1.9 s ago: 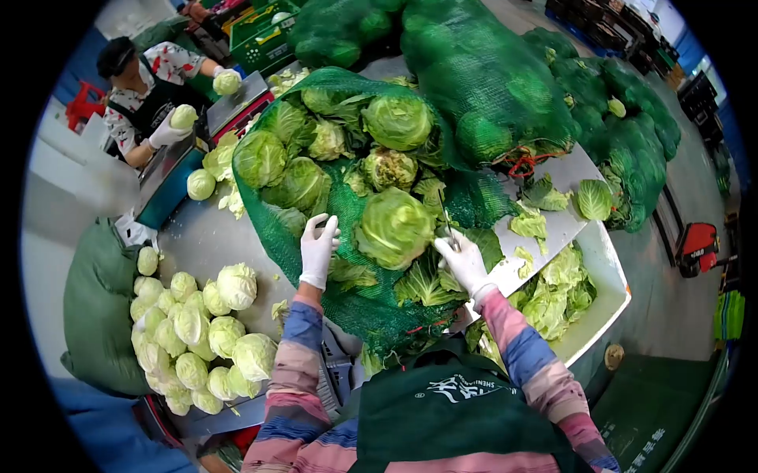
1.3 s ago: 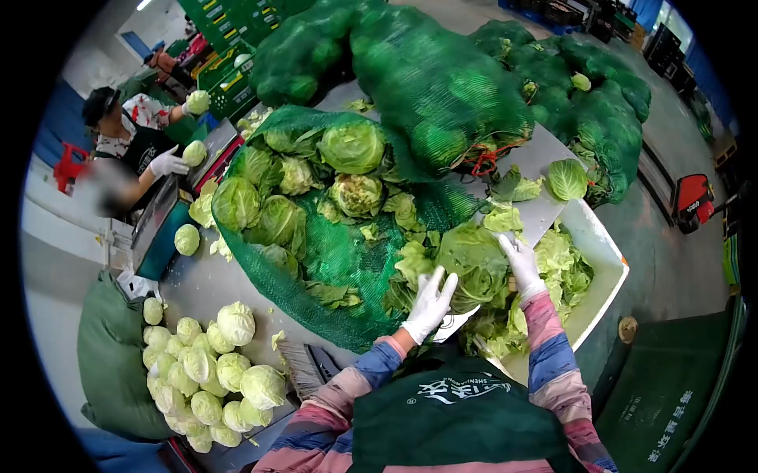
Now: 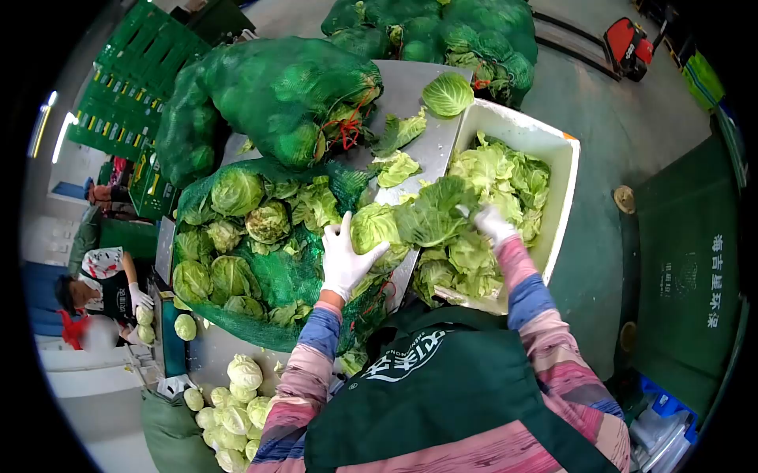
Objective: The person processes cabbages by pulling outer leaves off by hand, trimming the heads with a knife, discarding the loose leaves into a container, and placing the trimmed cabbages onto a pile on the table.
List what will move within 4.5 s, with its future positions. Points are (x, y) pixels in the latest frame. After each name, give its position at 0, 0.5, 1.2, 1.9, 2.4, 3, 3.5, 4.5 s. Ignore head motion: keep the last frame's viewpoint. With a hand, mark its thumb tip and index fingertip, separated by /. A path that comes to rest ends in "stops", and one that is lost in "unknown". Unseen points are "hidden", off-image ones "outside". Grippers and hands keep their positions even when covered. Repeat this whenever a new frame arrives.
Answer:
cabbage head: (379, 234) (371, 226) (376, 230) (369, 225) (371, 228) (407, 227) (403, 226) (409, 229)
small trimming knife: (465, 213) (418, 215) (414, 233) (407, 231) (403, 230) (407, 219) (412, 208) (426, 198)
large dark green cabbage leaf: (434, 213) (453, 199) stops
left hand: (383, 245)/(349, 215) (366, 210)/(347, 194) (383, 225)/(349, 209) (369, 206)/(335, 200) (369, 234)/(336, 217) (397, 235)/(383, 231) (409, 225)/(388, 212) (410, 234)/(386, 224)
right hand: (472, 217)/(475, 209) (419, 224)/(420, 213) (413, 243)/(418, 238) (405, 226)/(407, 225) (398, 241)/(404, 242) (464, 223)/(465, 224) (425, 224)/(430, 197) (429, 205)/(441, 192)

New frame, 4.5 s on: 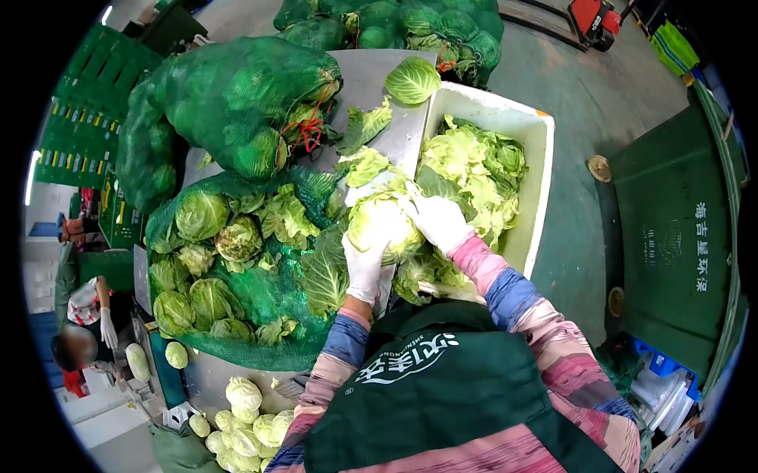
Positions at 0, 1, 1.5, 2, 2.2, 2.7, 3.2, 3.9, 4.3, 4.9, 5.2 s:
cabbage head: (385, 228) (384, 224) (386, 227) (379, 234) (367, 231) (386, 219) (388, 216) (375, 219) (383, 217) (372, 235) (374, 232)
small trimming knife: (400, 197) (370, 213) hidden hidden hidden hidden (399, 180) (416, 198) (419, 198) (423, 199) (403, 212)
veined green cabbage leaf: hidden hidden hidden hidden hidden hidden hidden hidden hidden (387, 188) (383, 173)
left hand: (387, 238)/(360, 229) (385, 225)/(369, 210) (381, 247)/(354, 215) (367, 252)/(349, 227) (342, 244)/(325, 238) (384, 237)/(349, 197) (399, 231)/(354, 195) (391, 225)/(340, 200) (404, 232)/(349, 200) (378, 263)/(333, 220) (380, 260)/(336, 215)
right hand: (404, 206)/(416, 189) (391, 219)/(384, 187) (412, 170)/(426, 181) (399, 208)/(412, 191) (398, 206)/(413, 187) (406, 186)/(414, 168) (393, 187)/(396, 175) (410, 204)/(419, 194) (392, 196)/(400, 186) (416, 212)/(428, 207) (394, 226)/(397, 206)

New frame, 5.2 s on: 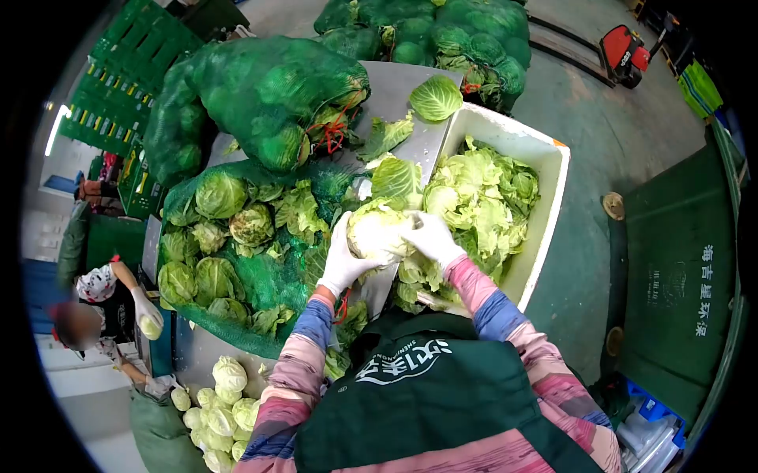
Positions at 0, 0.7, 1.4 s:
left hand: (381, 261)/(347, 214) (406, 252)/(361, 215) (406, 243)/(360, 216)
right hand: (399, 231)/(405, 214) (406, 230)/(419, 195) (395, 220)/(410, 201)

